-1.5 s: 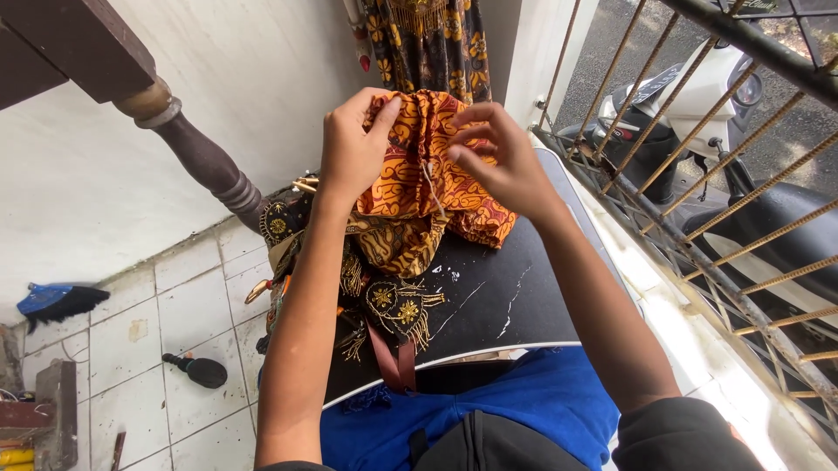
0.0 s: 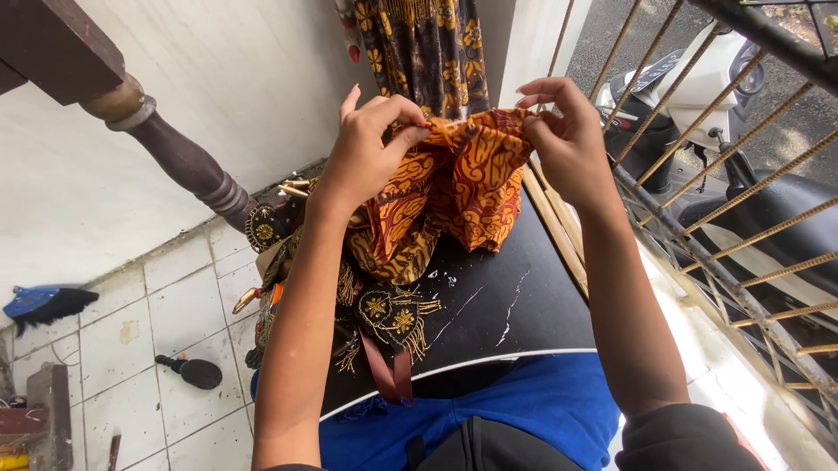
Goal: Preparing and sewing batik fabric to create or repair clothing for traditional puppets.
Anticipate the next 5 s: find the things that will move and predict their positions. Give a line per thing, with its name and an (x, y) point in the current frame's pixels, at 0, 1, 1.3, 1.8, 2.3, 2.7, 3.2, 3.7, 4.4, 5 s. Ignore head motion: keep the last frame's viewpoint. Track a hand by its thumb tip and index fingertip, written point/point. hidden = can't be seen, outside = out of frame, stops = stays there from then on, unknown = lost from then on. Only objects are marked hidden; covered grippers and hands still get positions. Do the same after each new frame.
orange and red batik garment with drawstring: (452, 177) (450, 197) (458, 186) (465, 201) (457, 214) stops
left hand: (427, 130)/(420, 130) (469, 121)/(466, 124) (449, 134)/(439, 109) (445, 129)/(479, 101) (425, 214)/(422, 161) (460, 172)/(480, 137) (464, 165)/(464, 170) (464, 167)/(467, 166) (495, 164)/(499, 165) (473, 171)/(477, 160)
right hand: (530, 117)/(521, 96) (456, 191)/(488, 62) (508, 142)/(505, 76) (503, 127)/(485, 101) (496, 158)/(481, 127) (485, 176)/(480, 160) (482, 172)/(485, 169) (494, 139)/(497, 141) (516, 116)/(519, 118) (515, 123)/(513, 101)

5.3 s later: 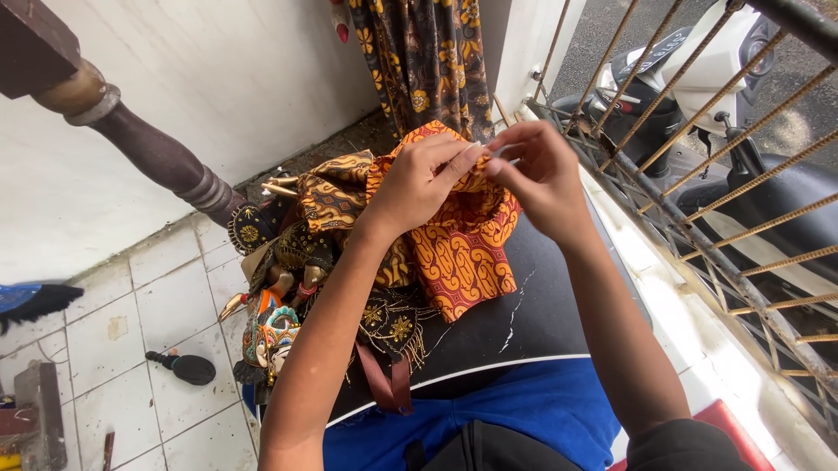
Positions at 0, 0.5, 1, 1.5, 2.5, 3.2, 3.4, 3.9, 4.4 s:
orange and red batik garment with drawstring: (458, 225) (460, 231) (460, 230) (463, 225) (466, 231) (466, 227) (468, 215) (471, 145) (493, 234)
left hand: (480, 149)/(487, 162) (475, 130)/(492, 126) (463, 150)/(466, 109) (448, 134)/(464, 137) (472, 165)/(471, 155) (461, 156)/(459, 152) (455, 104)/(453, 106) (353, 37)/(360, 45) (468, 153)/(464, 136)
right hand: (483, 163)/(496, 139) (472, 176)/(470, 166) (478, 189)/(473, 185) (499, 158)/(488, 155) (491, 161)/(485, 147) (562, 88)/(565, 72) (525, 126)/(545, 125) (574, 69)/(595, 63) (491, 149)/(480, 111)

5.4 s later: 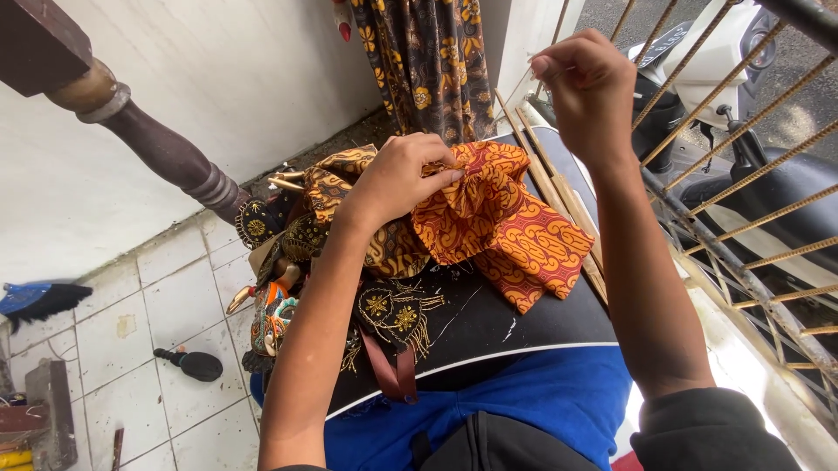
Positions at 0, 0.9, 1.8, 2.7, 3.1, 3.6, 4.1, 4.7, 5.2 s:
left hand: (460, 173)/(458, 168) (423, 95)/(431, 87) (463, 158)/(458, 133) (457, 154)/(461, 152) (456, 162)/(443, 148) (446, 150)/(448, 160) (421, 129)/(421, 130) (362, 174)/(366, 160) (379, 178)/(381, 163)
right hand: (534, 57)/(536, 66) (471, 179)/(479, 177) (474, 155)/(464, 151) (472, 159)/(469, 128) (482, 142)/(481, 122) (464, 162)/(457, 142) (481, 161)/(469, 141) (449, 196)/(430, 169) (455, 259)/(445, 247)

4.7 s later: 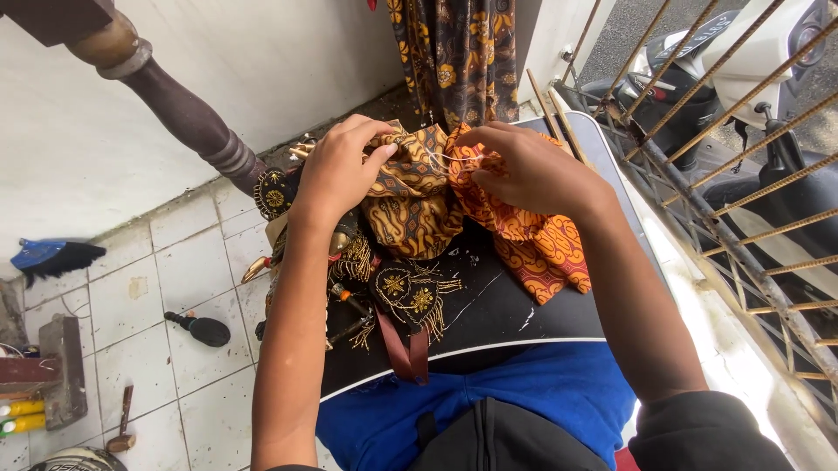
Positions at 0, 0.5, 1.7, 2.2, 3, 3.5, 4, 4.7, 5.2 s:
orange and red batik garment with drawstring: (521, 220) (533, 199) (528, 218) stops
brown and gold batik cloth: (406, 196) (412, 201) (385, 150) (515, 77) (556, 145) (575, 141) (566, 153) stops
wooden puppet with black beaded costume and brown ribbon: (409, 288) (409, 288) (409, 288) (409, 288) (409, 288) (409, 288) (409, 288) (407, 263) (406, 268)
left hand: (389, 149)/(394, 134) (407, 153)/(409, 138) (361, 124)/(341, 97) (501, 95)/(498, 34) (558, 155)/(553, 148) (482, 122)/(483, 113) (378, 173)/(378, 165) (389, 189)/(392, 177) (379, 189)/(383, 177)
right hand: (481, 177)/(462, 147) (477, 244)/(467, 231) (402, 117)/(399, 122) (558, 57)/(560, 49) (563, 179)/(560, 163) (534, 137)/(540, 107) (417, 193)/(412, 165) (390, 225)/(415, 176) (394, 233)/(417, 175)

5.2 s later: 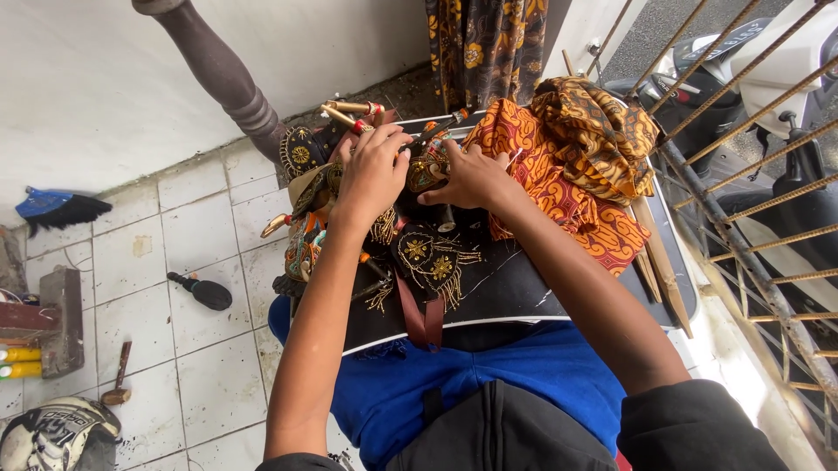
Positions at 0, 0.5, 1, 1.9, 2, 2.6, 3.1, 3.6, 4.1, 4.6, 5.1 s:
wooden puppet with black beaded costume and brown ribbon: (429, 233) (428, 232) (431, 233) (428, 240) (428, 246) (419, 248) (424, 230) (423, 227) (425, 222) (427, 220) (421, 218)
left hand: (407, 154)/(411, 143) (402, 152)/(408, 140) (403, 151)/(408, 138) (374, 187)/(377, 172) (370, 197)/(371, 181) (329, 207)/(331, 194) (347, 220)/(342, 198) (365, 214)/(362, 193) (375, 208)/(377, 189) (379, 205)/(381, 194) (371, 200)/(376, 192)
right hand: (417, 200)/(444, 145) (415, 200)/(442, 146) (423, 196)/(444, 137) (390, 222)/(396, 167) (390, 228)/(390, 178) (375, 219)/(380, 173) (381, 246)/(396, 204) (382, 247)/(404, 212) (379, 244)/(405, 219) stops

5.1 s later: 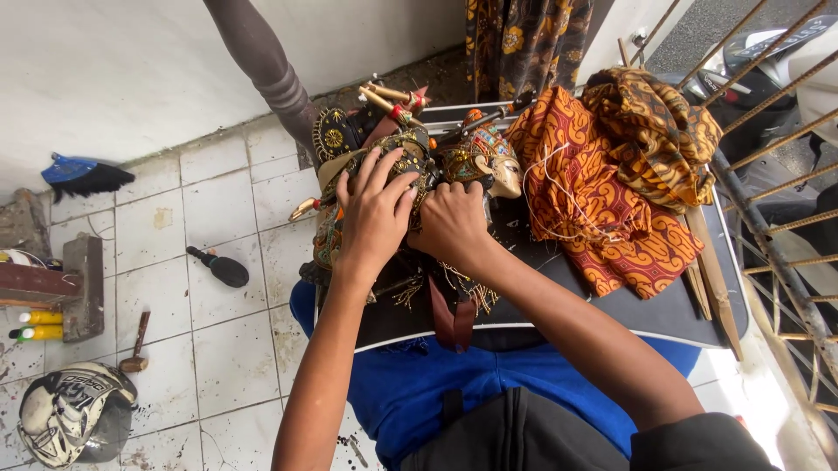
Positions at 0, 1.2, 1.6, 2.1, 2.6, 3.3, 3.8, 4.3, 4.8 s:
wooden puppet with black beaded costume and brown ribbon: (461, 212) (462, 208) (463, 208) (465, 207) (459, 185) (495, 146) (502, 144) (531, 118) (563, 83)
left hand: (410, 190)/(415, 182) (412, 182)/(414, 179) (411, 182)/(418, 179) (409, 179)/(416, 175) (418, 165)/(420, 159) (482, 123)/(464, 99) (467, 121)/(459, 100) (518, 135)/(482, 72) (557, 80)/(517, 20)
right hand: (415, 231)/(438, 209) (404, 239)/(424, 177) (413, 240)/(425, 181) (428, 241)/(430, 191) (457, 231)/(477, 158) (497, 198)/(522, 97) (513, 193)/(536, 71) (514, 151)/(623, 51) (543, 163)/(666, 46)

